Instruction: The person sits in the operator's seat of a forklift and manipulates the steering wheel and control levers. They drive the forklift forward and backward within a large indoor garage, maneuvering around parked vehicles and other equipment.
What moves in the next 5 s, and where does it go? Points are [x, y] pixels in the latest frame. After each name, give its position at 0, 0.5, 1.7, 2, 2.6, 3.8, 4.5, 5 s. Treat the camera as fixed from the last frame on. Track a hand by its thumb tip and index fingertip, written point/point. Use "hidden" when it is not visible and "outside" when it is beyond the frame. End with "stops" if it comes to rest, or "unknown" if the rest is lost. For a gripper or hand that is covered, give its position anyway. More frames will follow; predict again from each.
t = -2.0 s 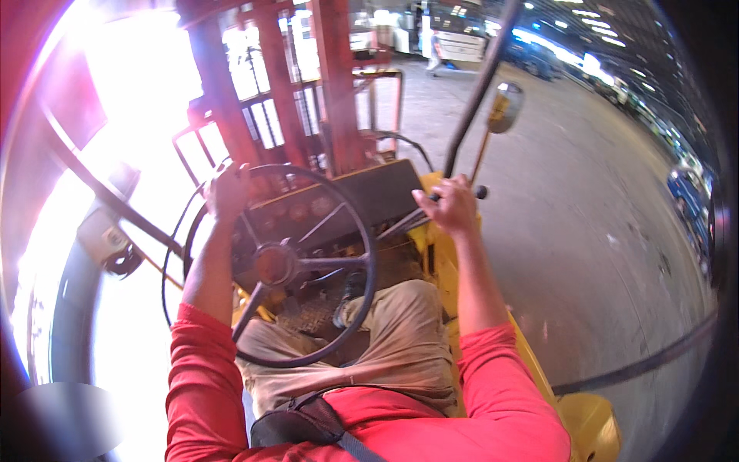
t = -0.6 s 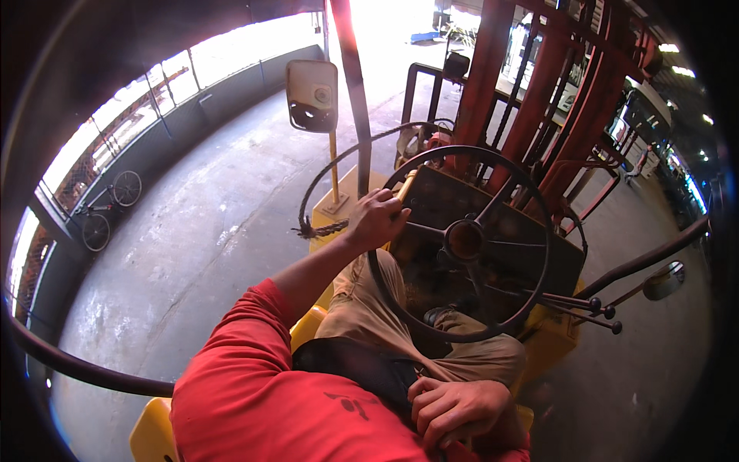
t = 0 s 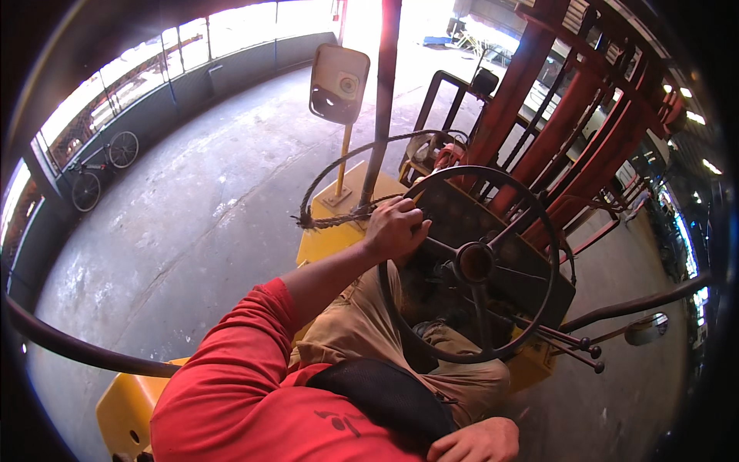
black steering wheel: [473, 263] [472, 258] [461, 234] [452, 234] [448, 237] [442, 236] [435, 234] [447, 237]
black-knobbed control lever: [592, 364] [592, 364] [592, 364] [592, 364] [592, 364] [568, 365] stops
yellow forklift with red mast: [497, 243] [482, 231] [499, 240] [505, 248] [511, 251] [500, 255] [503, 258] [510, 257]
left hand: [428, 226]/[416, 225] [429, 216]/[415, 215] [407, 178]/[395, 179] [436, 148]/[423, 151] [542, 288]/[534, 280] [490, 330]/[484, 319] [492, 156]/[484, 154] [420, 344]/[418, 332]
right hand: outside [573, 321]/[576, 322] [569, 321]/[594, 319] [501, 323]/[496, 319] [514, 279]/[500, 267] [572, 324]/[566, 335] stops

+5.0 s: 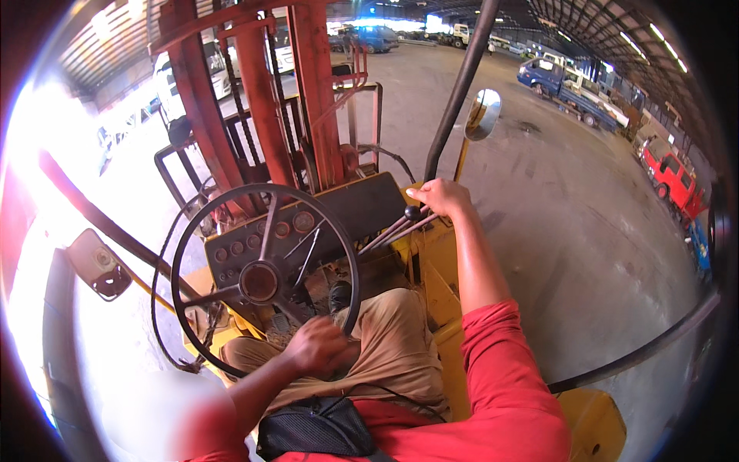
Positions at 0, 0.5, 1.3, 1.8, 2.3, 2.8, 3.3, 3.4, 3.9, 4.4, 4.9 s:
black steering wheel: [261, 282] [259, 284] [259, 286] [251, 292] [243, 297] [234, 305] [227, 311] [226, 312] [206, 324] stops
black-knobbed control lever: [448, 209] [447, 210] [444, 217] [438, 228] [428, 244] [412, 265] [400, 281] [396, 285] [366, 297] [365, 297] [372, 296]
yellow forklift with red mast: [312, 229] [311, 233] [308, 234] [301, 242] [290, 251] [278, 261] [264, 272] [262, 274] [257, 282] [278, 298] [273, 295]
left hand: [350, 350]/[337, 348] [193, 311]/[190, 325] [211, 196]/[209, 200] [239, 185]/[232, 196] [242, 191]/[234, 200] [234, 202]/[228, 211] [236, 214]/[229, 221] [242, 218]/[236, 225] [290, 314]/[276, 317] [259, 383]/[247, 383] [266, 381]/[253, 381]
right hand: [409, 193]/[423, 199] [407, 195]/[421, 201] [407, 200]/[421, 205] [401, 208]/[416, 213] [392, 220]/[408, 225] [380, 235]/[398, 238] [367, 250]/[386, 249] [365, 253]/[384, 252] [346, 262]/[368, 271] [337, 260]/[363, 269] [340, 262]/[367, 265]

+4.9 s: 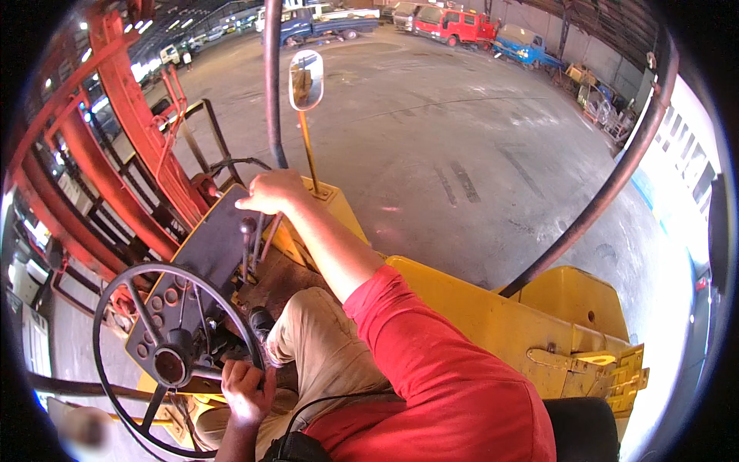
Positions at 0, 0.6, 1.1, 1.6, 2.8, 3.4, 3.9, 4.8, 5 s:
black steering wheel: [173, 364] [178, 358] [180, 370] [189, 356] [170, 408] [147, 410] [126, 406] [129, 370] [130, 370]
black-knobbed control lever: [281, 206] [280, 204] [286, 204] [315, 178] [303, 244] [254, 268] [209, 289] [190, 273] [185, 275]
yellow forklift with red mast: [206, 277] [214, 270] [193, 281] [172, 322] [161, 365] [141, 379] [117, 377] [128, 336] [126, 336]
left hand: [270, 371]/[260, 382] [212, 274]/[203, 285] [136, 267]/[135, 262] [109, 303]/[109, 306] [98, 369]/[98, 372] [84, 373]/[87, 378] [106, 423]/[108, 432] [141, 333]/[141, 327] [111, 297]/[113, 295]
right hand: [238, 208]/[262, 201] [239, 205]/[262, 193] [242, 206]/[269, 208] [283, 184]/[300, 182] [259, 249]/[282, 235] [204, 268]/[237, 252] [169, 283]/[202, 266] [165, 268]/[193, 260] [160, 267]/[187, 261]

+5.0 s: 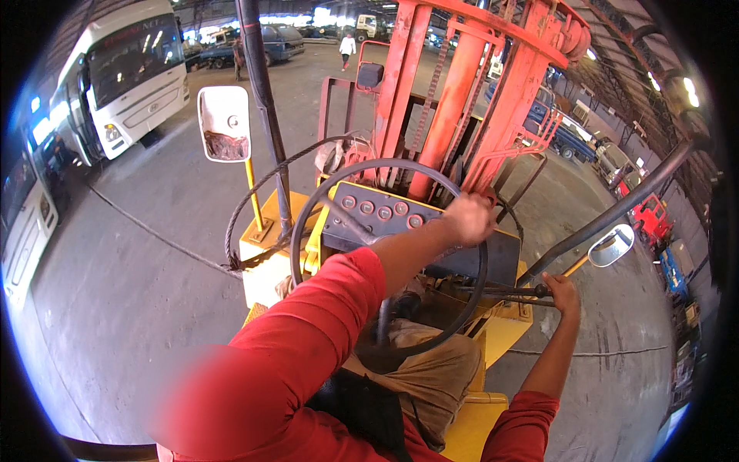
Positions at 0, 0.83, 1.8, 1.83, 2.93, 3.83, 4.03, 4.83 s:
black steering wheel: [390, 258] [370, 229] [396, 222] [396, 222] [405, 217] [398, 193] [399, 187] [399, 167]
black-knobbed control lever: [560, 304] [538, 287] [539, 267] [538, 267] [552, 263] [533, 219] stops
yellow forklift with red mast: [418, 233] [405, 216] [425, 211] [426, 211] [424, 207] [416, 187] [416, 182] [417, 164]
left hand: [492, 228]/[482, 221] [313, 190]/[303, 194] [489, 271]/[480, 266] [490, 269]/[482, 264] [502, 231]/[494, 227] [466, 144]/[455, 132] [447, 128]/[436, 116] [376, 116]/[365, 106]
right hand: [543, 272]/[547, 285] [522, 251]/[526, 260] [534, 234]/[535, 244] [534, 233]/[535, 243] [536, 225]/[539, 237] [477, 244]/[480, 242] [452, 269]/[455, 265] [443, 262]/[446, 262]

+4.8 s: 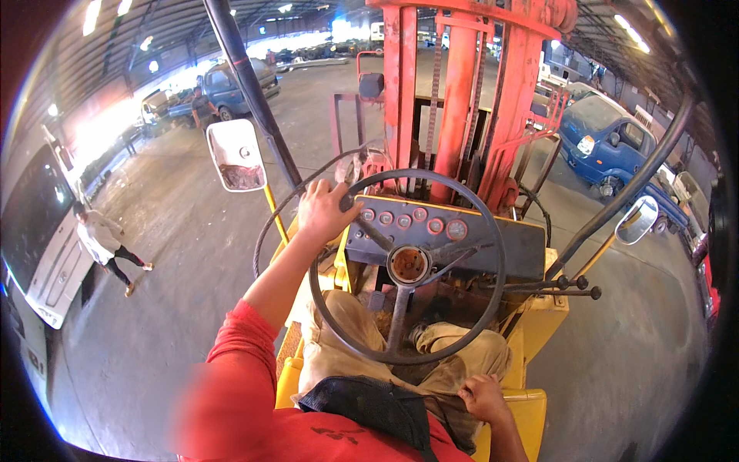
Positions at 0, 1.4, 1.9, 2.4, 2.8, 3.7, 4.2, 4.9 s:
black steering wheel: [408, 266] [413, 252] [413, 252] [413, 252] [413, 252] [418, 235] [409, 228] [415, 208]
black-knobbed control lever: [588, 293] [588, 293] [588, 293] [588, 293] [588, 293] [585, 254] [574, 239] [565, 219]
yellow forklift with red mast: [442, 237] [442, 231] [442, 231] [442, 231] [442, 231] [442, 212] [433, 204] [429, 190]
left hand: [360, 208]/[343, 194] [325, 369]/[314, 372] [357, 321]/[352, 317] [348, 328]/[353, 323] [331, 277]/[332, 275] [395, 137]/[387, 145] [494, 166]/[483, 172] [502, 187]/[493, 190]
right hand: [459, 393]/[464, 390] [464, 380]/[468, 377] [468, 376]/[474, 372] [476, 349]/[480, 347] [444, 322]/[443, 321] [562, 212]/[569, 224] [550, 206]/[558, 214] [537, 187]/[546, 195]

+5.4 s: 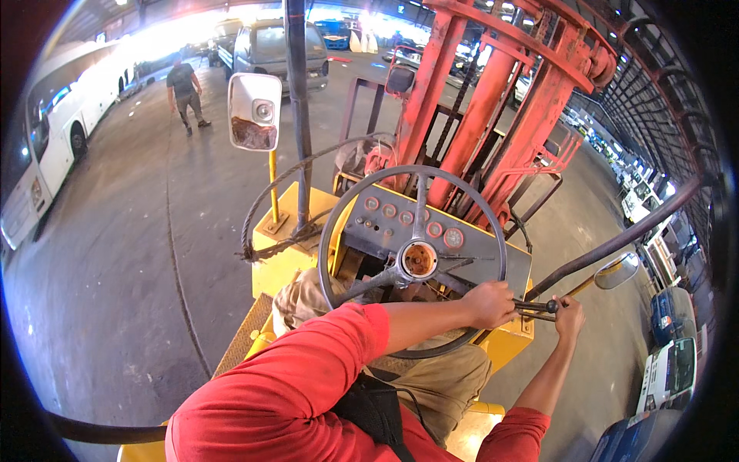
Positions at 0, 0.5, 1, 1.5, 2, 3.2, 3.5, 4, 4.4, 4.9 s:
black steering wheel: [417, 261] [423, 254] [415, 249] [415, 244] [412, 238] [412, 234] [413, 230] [419, 223] [428, 224] [427, 226]
black-knobbed control lever: [563, 320] [566, 310] [557, 311] [556, 301] [547, 294] [554, 286] [557, 280] [574, 267] stops
yellow forklift with red mast: [439, 243] [445, 234] [446, 234] [441, 229] [439, 222] [440, 217] [445, 213] [454, 207] [457, 198] [461, 185]
left hand: [513, 318]/[500, 313] [519, 301]/[508, 298] [518, 252]/[509, 250] [507, 209]/[499, 206] [480, 178]/[472, 177] [468, 155]/[461, 157] [464, 146]/[453, 148] [442, 133]/[430, 136] [419, 142]/[407, 145] [394, 164]/[383, 166]
right hand: [555, 296]/[559, 305] [555, 288]/[560, 297] [548, 285]/[553, 296] [549, 279]/[553, 288] [540, 274]/[544, 282] [551, 266]/[552, 273] [556, 259]/[559, 262] [530, 282]/[526, 282] [458, 264]/[460, 267] [435, 282]/[445, 272]

